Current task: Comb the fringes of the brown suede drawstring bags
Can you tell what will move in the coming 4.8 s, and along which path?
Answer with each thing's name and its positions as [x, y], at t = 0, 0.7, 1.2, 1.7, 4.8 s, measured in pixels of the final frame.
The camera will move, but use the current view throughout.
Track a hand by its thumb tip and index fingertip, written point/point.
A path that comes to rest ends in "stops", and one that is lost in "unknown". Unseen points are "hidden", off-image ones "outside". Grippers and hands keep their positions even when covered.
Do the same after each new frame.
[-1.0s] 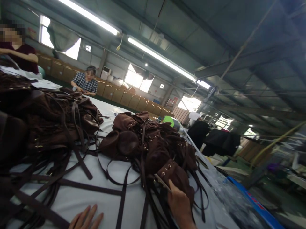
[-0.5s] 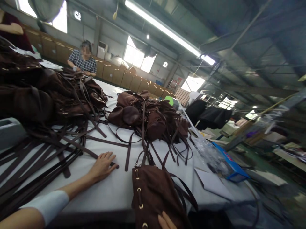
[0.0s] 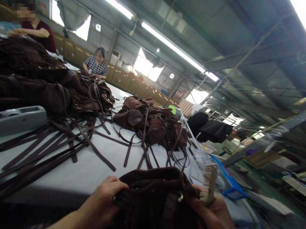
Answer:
brown suede fringed drawstring bag: [155, 200] [115, 203] [107, 208] [114, 209] [125, 130]
small wooden brush: [209, 183] [127, 206] [130, 206] [159, 192] hidden
left hand: [123, 204]/[132, 194] [99, 214]/[105, 201] [105, 200]/[111, 198] [101, 213]/[107, 201] [150, 112]/[145, 119]
right hand: [183, 192]/[179, 193] [124, 211]/[131, 199] [124, 214]/[121, 218] [153, 195]/[153, 190] unknown

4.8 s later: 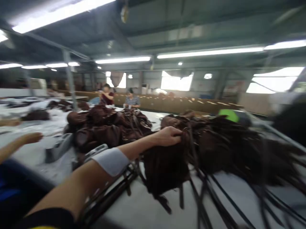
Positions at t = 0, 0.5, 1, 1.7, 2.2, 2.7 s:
brown suede fringed drawstring bag: [165, 164] [181, 188] [189, 174] [202, 219] [183, 192] outside
small wooden brush: hidden [197, 227] outside outside outside [183, 212]
left hand: [188, 138]/[186, 147] [205, 150]/[194, 156] [220, 164]/[211, 166] [217, 174]/[209, 176] [177, 148]/[177, 153] [175, 199]/[176, 201]

